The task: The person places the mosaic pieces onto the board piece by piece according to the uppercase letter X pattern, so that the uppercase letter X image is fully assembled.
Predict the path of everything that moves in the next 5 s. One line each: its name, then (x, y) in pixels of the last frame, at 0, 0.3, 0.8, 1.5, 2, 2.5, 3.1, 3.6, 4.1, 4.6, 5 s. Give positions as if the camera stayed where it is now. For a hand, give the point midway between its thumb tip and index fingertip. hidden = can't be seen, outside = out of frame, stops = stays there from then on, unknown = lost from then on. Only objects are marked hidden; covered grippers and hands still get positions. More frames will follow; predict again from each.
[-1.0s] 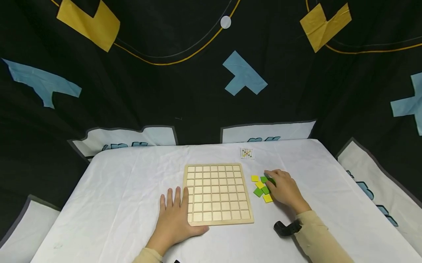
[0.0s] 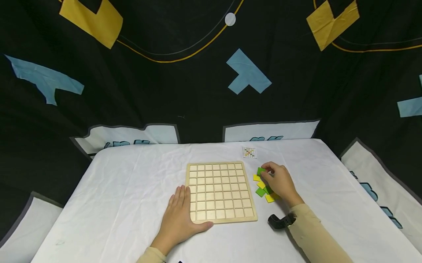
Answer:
green square mosaic tile: (260, 171) (243, 170) (215, 171) (201, 173) stops
green square mosaic tile: (274, 181) (274, 181) (274, 181) (274, 181) (274, 181) (274, 181) (274, 181) (273, 178) (258, 173) (224, 174) (210, 176)
right hand: (255, 170) (238, 168) (210, 169) (196, 171) (197, 174) (214, 174) (261, 174) (264, 177) (250, 172) (216, 174) (202, 176)

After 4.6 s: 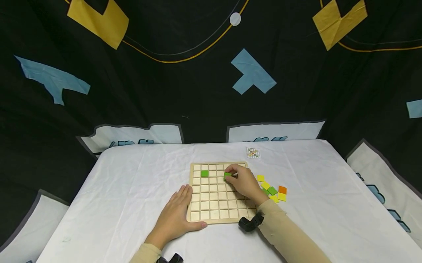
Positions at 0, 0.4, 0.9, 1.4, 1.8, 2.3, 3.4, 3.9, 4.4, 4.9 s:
green square mosaic tile: (228, 175) (214, 176) (212, 176) (212, 179) stops
orange square mosaic tile: (282, 189) (282, 189) (282, 189) (282, 189) (282, 189) (282, 189) (281, 188) (276, 179) (243, 180) (223, 184)
right hand: (220, 174) (206, 176) (205, 176) (205, 178) (207, 180) (227, 178) (272, 188) (266, 180) (235, 180) (215, 184)

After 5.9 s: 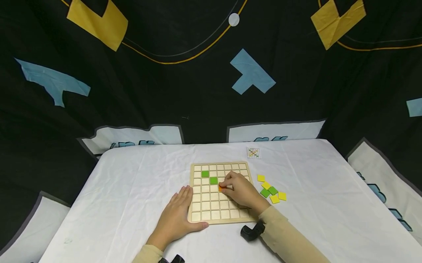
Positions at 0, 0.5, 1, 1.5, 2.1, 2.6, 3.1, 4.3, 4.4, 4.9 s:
green square mosaic tile: (273, 191) (273, 191) (273, 191) (272, 190) (270, 187) (254, 185) (234, 189) (232, 195) stops
right hand: (215, 187) (231, 183) (262, 185) (264, 189) (261, 186) (245, 185) (226, 190) (232, 191) (236, 190) (258, 193)

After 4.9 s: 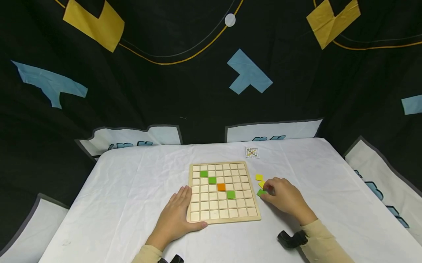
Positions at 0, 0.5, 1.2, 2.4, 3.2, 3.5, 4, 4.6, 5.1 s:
green square mosaic tile: (261, 193) (260, 193) (245, 198) (241, 202) stops
yellow square mosaic tile: (259, 178) (259, 178) (259, 178) (259, 178) (258, 178) (258, 177) (242, 172) (235, 171) (234, 173)
right hand: (256, 193) (254, 193) (240, 197) (237, 201) (252, 178) (252, 176) (236, 170) (229, 170) (229, 173)

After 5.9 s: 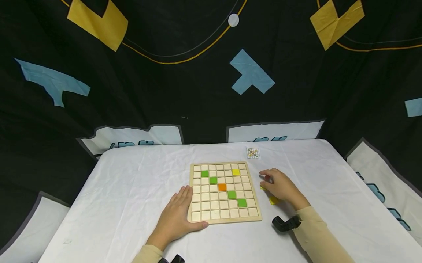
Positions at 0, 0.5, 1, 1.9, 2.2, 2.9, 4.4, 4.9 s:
yellow square mosaic tile: (263, 187) (265, 184) (242, 178) (228, 179) stops
yellow square mosaic tile: (273, 201) (273, 201) (273, 201) (273, 201) (273, 201) (273, 201) (222, 191) (214, 193)
right hand: (254, 178) (256, 184) (235, 177) (223, 181) (232, 183) (261, 194) (215, 191) (207, 193)

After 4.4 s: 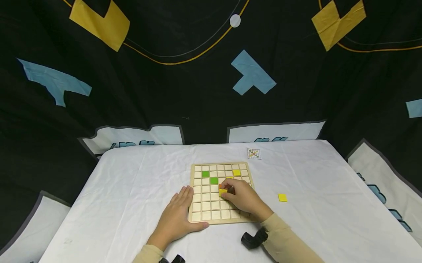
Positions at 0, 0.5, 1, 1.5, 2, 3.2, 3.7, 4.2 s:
yellow square mosaic tile: (223, 191) (215, 193) (214, 196) (215, 196) (215, 196) (215, 196) hidden hidden
yellow square mosaic tile: (283, 197) (283, 197) (283, 197) (283, 197) hidden (252, 188) (211, 200) (206, 204)
right hand: (216, 191) (208, 193) (208, 195) (217, 196) (258, 191) (243, 189) (204, 200) (198, 203)

